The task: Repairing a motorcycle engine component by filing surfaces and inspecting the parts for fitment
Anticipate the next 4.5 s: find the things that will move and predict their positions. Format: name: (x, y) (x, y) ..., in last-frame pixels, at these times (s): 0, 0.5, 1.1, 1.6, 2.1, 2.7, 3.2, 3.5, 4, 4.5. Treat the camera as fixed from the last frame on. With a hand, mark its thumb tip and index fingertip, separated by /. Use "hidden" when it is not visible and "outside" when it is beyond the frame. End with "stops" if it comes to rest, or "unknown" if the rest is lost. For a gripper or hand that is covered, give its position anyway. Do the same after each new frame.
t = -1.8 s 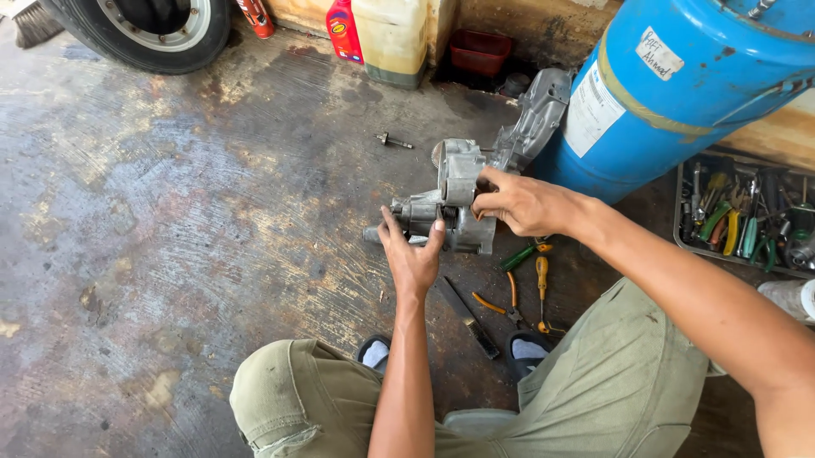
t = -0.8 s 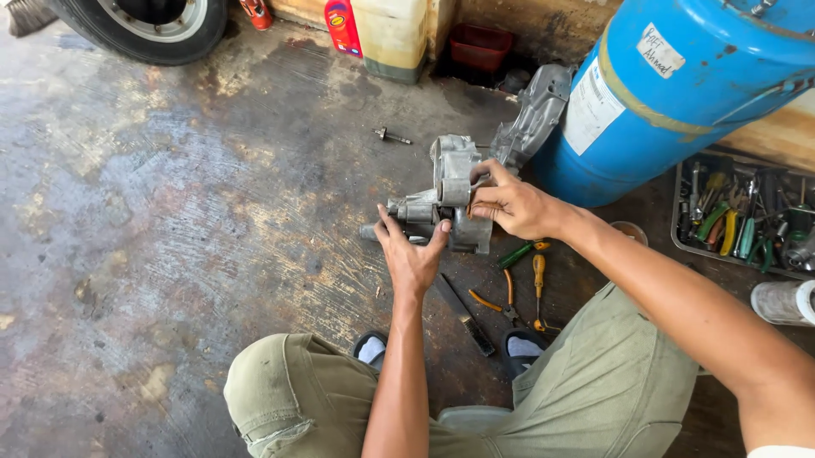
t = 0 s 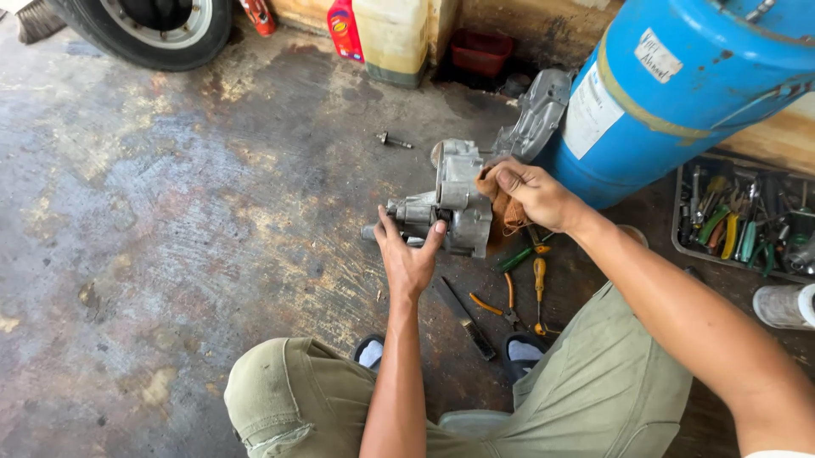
orange-brown rag: (504, 204) (514, 196) (478, 262) (493, 269) (476, 283) (474, 288) (479, 292) (478, 287) (474, 290) (490, 281)
left hand: (446, 227)/(381, 209) (442, 216)/(382, 202) (440, 211)/(382, 199) (428, 203)/(376, 197) (426, 205)/(374, 199) (433, 210)/(376, 201) stops
right hand: (498, 173)/(484, 193) (530, 166)/(519, 172) (490, 201)/(475, 191) (505, 241)/(496, 233) (473, 246)/(478, 236) (482, 245)/(485, 246) (490, 249)/(489, 249) (479, 251)/(481, 245) (483, 243)/(484, 245) (493, 253)/(497, 237)

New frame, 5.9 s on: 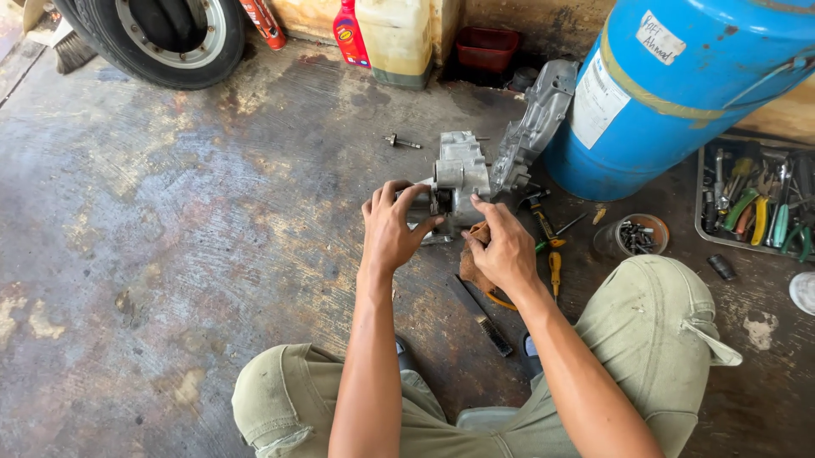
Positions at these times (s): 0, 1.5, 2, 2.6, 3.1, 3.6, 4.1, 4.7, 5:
grey metal engine crankcase: (452, 184) (459, 193) (466, 196) (417, 181) (392, 196) (393, 195) (392, 198) (398, 202) (399, 203)
orange-brown rag: (475, 262) (461, 274) (470, 291) (470, 291) (469, 292) (532, 239) (515, 240) stops
flat metal file: (480, 317) (480, 317) (480, 317) (480, 317) (480, 317) (480, 317) (459, 289) (420, 268) (461, 260)
left hand: (444, 221)/(428, 188) (444, 226)/(422, 165) (436, 229)/(451, 181) (411, 205)/(386, 159) (399, 206)/(356, 179) (400, 202)/(359, 175) (400, 205)/(368, 162) (401, 208)/(379, 162) (404, 208)/(378, 166)
right hand: (463, 235)/(472, 203) (464, 294)/(470, 282) (446, 250)/(497, 223) (437, 224)/(448, 195) (474, 272)/(473, 265) (498, 227)/(510, 215) (464, 299)/(469, 268) (488, 250)/(498, 250) (481, 261)/(479, 270)

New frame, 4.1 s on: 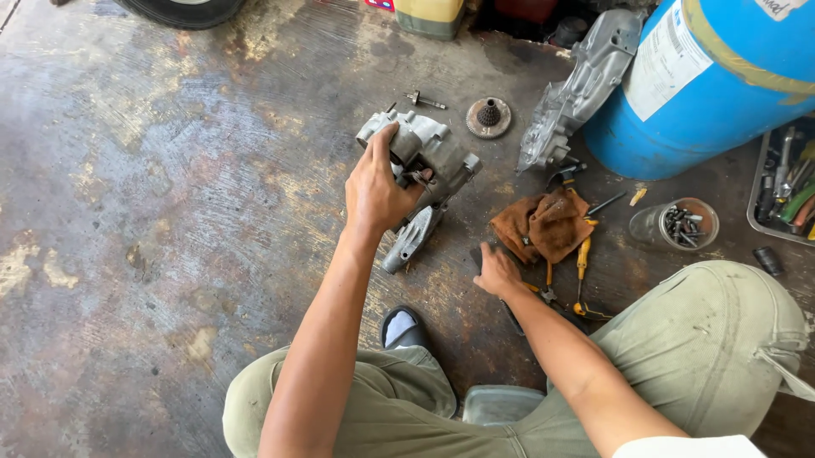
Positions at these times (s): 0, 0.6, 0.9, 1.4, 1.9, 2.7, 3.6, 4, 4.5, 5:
flat metal file: (494, 282) (501, 239) (505, 245) (511, 213) (481, 240) (489, 263) (480, 230) (487, 222) (476, 249) (482, 250)
left hand: (426, 178)/(393, 127) (425, 181)/(405, 127) (429, 182)/(403, 131) (429, 173)/(394, 131) (430, 185)/(396, 138) (450, 188)/(412, 144) (459, 193)/(422, 147) stops
right hand: (476, 279)/(484, 247) (514, 233)/(524, 234) (506, 245)/(502, 255) (492, 232)/(482, 225) (460, 240)/(464, 231) (480, 262)/(502, 227) (465, 230)/(480, 200) (483, 217)/(493, 191) (472, 246)/(484, 217) (472, 248)/(481, 211)

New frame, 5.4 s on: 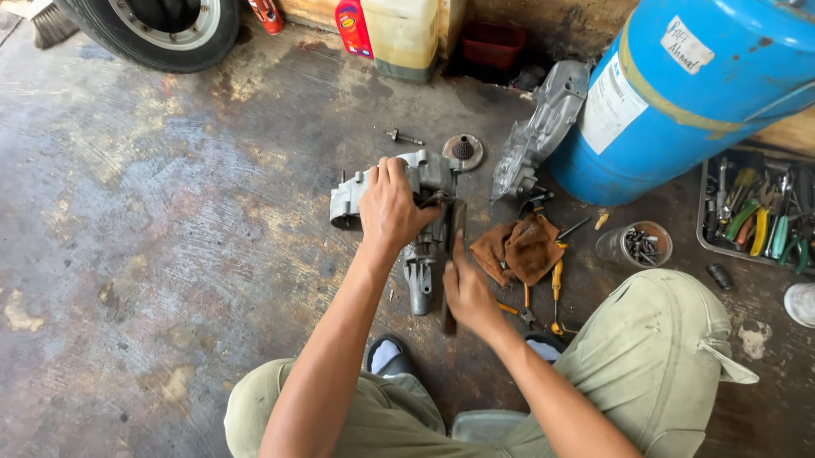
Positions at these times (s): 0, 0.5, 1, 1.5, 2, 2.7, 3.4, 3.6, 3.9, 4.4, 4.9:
flat metal file: (455, 266) (460, 250) (454, 260) (450, 261) (455, 247) (484, 235) (463, 246) (465, 246) (471, 242) (478, 248) (460, 262)
left hand: (440, 213)/(403, 172) (439, 212)/(403, 172) (441, 212)/(404, 172) (440, 213)/(401, 172) (441, 213)/(405, 172) (441, 211)/(408, 167) (435, 215)/(413, 165) (436, 216)/(415, 165) (438, 216)/(415, 166) (441, 219)/(417, 169) (444, 218)/(423, 168)
right hand: (450, 268)/(458, 234) (463, 242)/(472, 224) (451, 252)/(456, 229) (448, 257)/(457, 229) (453, 238)/(463, 217) (486, 251)/(489, 231) (467, 270)/(490, 253) (468, 269)/(482, 256) (468, 263)/(476, 251) (471, 267)/(482, 255) (456, 258)/(473, 251)

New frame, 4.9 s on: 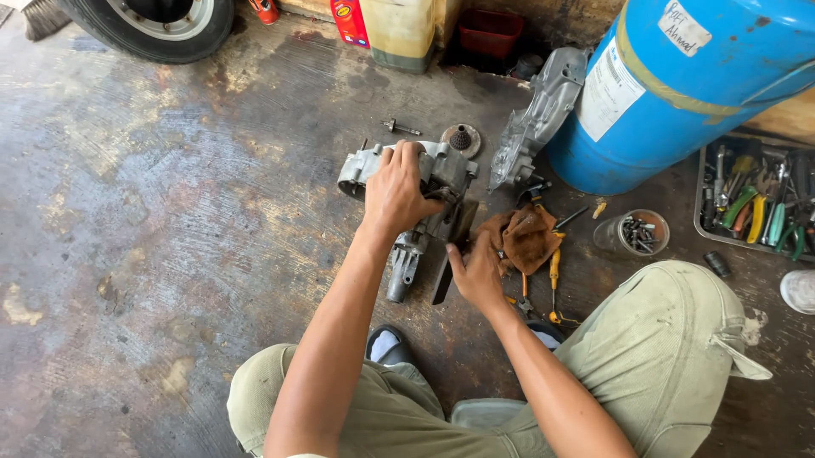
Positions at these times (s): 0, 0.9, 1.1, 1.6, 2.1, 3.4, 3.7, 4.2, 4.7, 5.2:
grey metal engine crankcase: (410, 193) (411, 191) (410, 192) (412, 189) (421, 196) (428, 203) (425, 200) (425, 197) (422, 191) (420, 190)
flat metal file: (455, 251) (446, 245) (447, 244) (460, 243) (492, 233) (468, 237) (482, 239) (469, 241) (472, 236) (488, 242)
left hand: (439, 205)/(419, 155) (440, 205)/(422, 152) (442, 205)/(422, 152) (442, 204)/(420, 151) (449, 196)/(441, 149) (463, 191)/(457, 159) (459, 187)/(453, 154) (464, 184)/(456, 154) (455, 179)/(448, 143) (446, 170)/(436, 145)
right hand: (451, 246)/(468, 240) (449, 236)/(469, 231) (453, 232)/(467, 230) (463, 238)/(479, 230) (496, 240)/(501, 220) (465, 257)/(477, 241) (478, 260)/(490, 245) (465, 257)/(472, 242) (471, 254)/(477, 241) (487, 247)/(497, 227)

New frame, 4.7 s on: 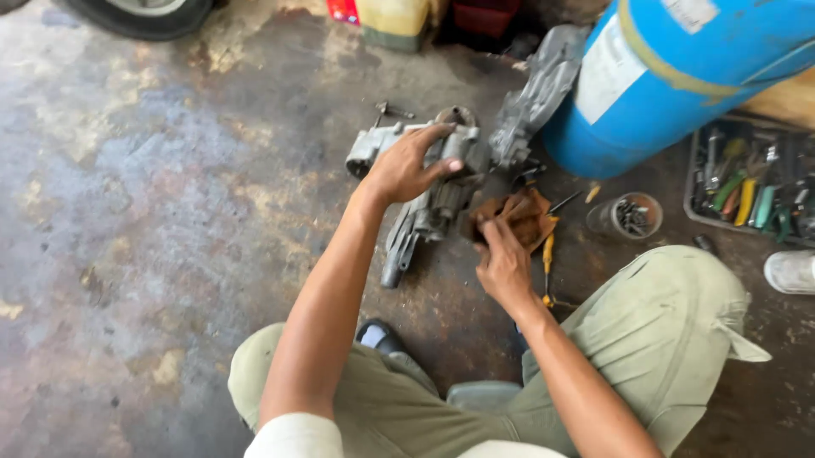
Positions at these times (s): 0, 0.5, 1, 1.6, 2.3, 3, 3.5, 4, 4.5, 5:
grey metal engine crankcase: (422, 181) (420, 180) (414, 188) (409, 198) (414, 201) (410, 196) (402, 198) (409, 212) (410, 202) (409, 188)
flat metal file: (472, 226) (489, 232) (470, 237) (469, 219) (478, 199) (482, 180) (491, 168) (532, 177) (482, 209) (493, 199)
left hand: (456, 168)/(448, 132) (446, 159)/(436, 133) (426, 161)/(396, 128) (416, 170)/(363, 142) (417, 165)/(364, 138) (419, 169)/(382, 142) (416, 164)/(376, 140) (442, 188)/(421, 155) (423, 190)/(388, 136) (365, 247)/(339, 190)
right hand: (472, 244)/(477, 231) (488, 237)/(498, 217) (478, 223)/(479, 205) (477, 205)/(480, 188) (487, 184)/(491, 169) (465, 185)/(494, 151) (487, 186)/(501, 146) (521, 187)/(509, 158) (430, 215)/(469, 188) (452, 209)/(475, 197)

